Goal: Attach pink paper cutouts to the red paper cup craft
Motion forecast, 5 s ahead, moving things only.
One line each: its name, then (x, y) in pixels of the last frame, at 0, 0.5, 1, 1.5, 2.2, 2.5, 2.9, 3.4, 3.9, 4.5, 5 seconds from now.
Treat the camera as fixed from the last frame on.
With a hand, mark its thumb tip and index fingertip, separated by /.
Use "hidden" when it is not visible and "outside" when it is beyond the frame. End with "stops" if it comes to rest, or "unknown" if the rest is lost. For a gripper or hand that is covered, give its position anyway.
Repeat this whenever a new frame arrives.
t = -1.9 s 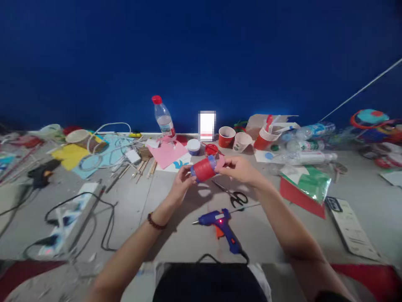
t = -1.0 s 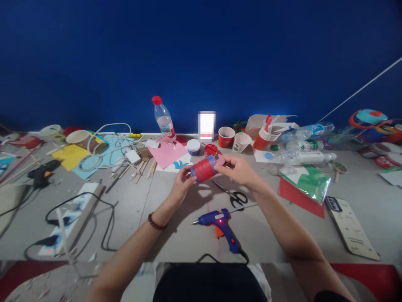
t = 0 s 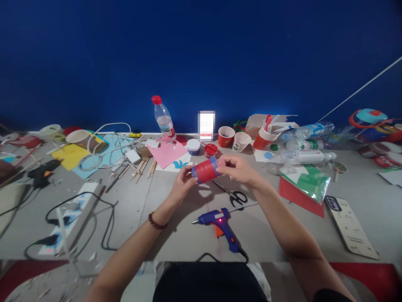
left hand: (199, 178)/(195, 170) (197, 175)/(194, 169) (198, 176)/(196, 171) (200, 178)/(196, 169) (199, 176)/(196, 167) (205, 185)/(194, 163) (204, 183)/(195, 164) (204, 183)/(195, 165) (198, 175)/(200, 173) (192, 169)/(204, 179) (196, 173)/(205, 181)
right hand: (216, 169)/(226, 172) (214, 166)/(216, 169) (215, 168)/(220, 171) (215, 165)/(218, 168) (214, 166)/(216, 169) (215, 164)/(220, 169) (216, 161)/(224, 169) (215, 166)/(219, 170) (225, 149)/(219, 159) (214, 163)/(214, 151) (216, 161)/(215, 161)

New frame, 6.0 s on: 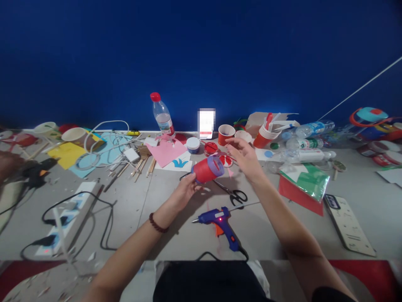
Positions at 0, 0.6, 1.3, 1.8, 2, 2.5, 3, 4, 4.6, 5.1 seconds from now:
red paper cup craft with purple rims: (207, 169) (198, 162) (197, 163) (200, 162) (204, 158) (205, 155) (199, 157) (203, 160) stops
left hand: (196, 172)/(204, 175) (194, 171)/(191, 168) (193, 171)/(189, 168) (193, 168)/(187, 167) (195, 162)/(188, 162) (196, 143)/(189, 151) (193, 144)/(185, 153) (196, 145)/(189, 156) (193, 143)/(187, 154) (200, 148)/(189, 158)
right hand: (226, 146)/(223, 145) (206, 172)/(212, 175) (215, 165)/(210, 165) (219, 162)/(208, 156) (227, 158)/(216, 155) (226, 160)/(217, 156) (217, 166)/(212, 164) (222, 164)/(215, 166) (227, 165)/(223, 168) (222, 167)/(217, 168)

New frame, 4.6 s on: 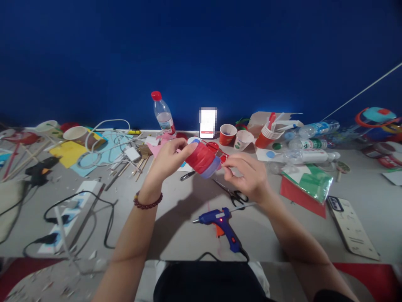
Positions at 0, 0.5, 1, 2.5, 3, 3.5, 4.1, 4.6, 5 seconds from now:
red paper cup craft with purple rims: (203, 159) (205, 162) (205, 161) hidden hidden (193, 132) (198, 136) (213, 143) (227, 155)
left hand: (194, 143)/(188, 155) (201, 148)/(190, 159) (203, 149)/(189, 160) unknown
right hand: (229, 166)/(224, 169) (223, 168)/(219, 169) (220, 172)/(214, 172) (235, 158)/(238, 160) (224, 189)/(225, 191) (231, 188)/(229, 195) (234, 195)/(230, 197) (229, 173)/(232, 173) (233, 155)/(236, 159)

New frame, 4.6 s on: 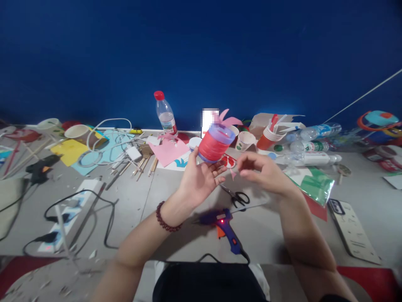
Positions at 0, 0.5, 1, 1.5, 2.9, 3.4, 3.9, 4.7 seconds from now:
red paper cup craft with purple rims: (215, 143) (230, 156) (224, 151) (219, 146) (235, 147) (227, 145) (226, 149) (226, 157)
left hand: (199, 148)/(220, 154) (212, 158)/(234, 168) (205, 152)/(228, 161) (200, 149)/(224, 160) (215, 150)/(222, 154) (207, 143)/(221, 154) (209, 142)/(217, 148) (216, 149)/(211, 158)
right hand: (232, 175)/(234, 174) (236, 156)/(238, 160) (247, 160)/(239, 166) (292, 198)/(257, 189) unknown

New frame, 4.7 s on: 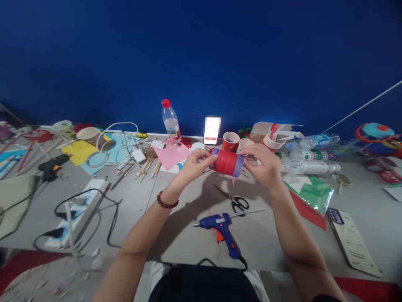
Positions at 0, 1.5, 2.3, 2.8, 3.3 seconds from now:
red paper cup craft with purple rims: (227, 163) (222, 164) (199, 162) (193, 162) (192, 161)
left hand: (217, 155)/(212, 163) (210, 153)/(209, 164) (161, 134)/(158, 146) (152, 131)/(150, 144) (159, 133)/(158, 143)
right hand: (242, 157)/(237, 156) (238, 160)/(234, 158) (204, 152)/(201, 153) (194, 151)/(191, 153) (194, 150)/(192, 152)

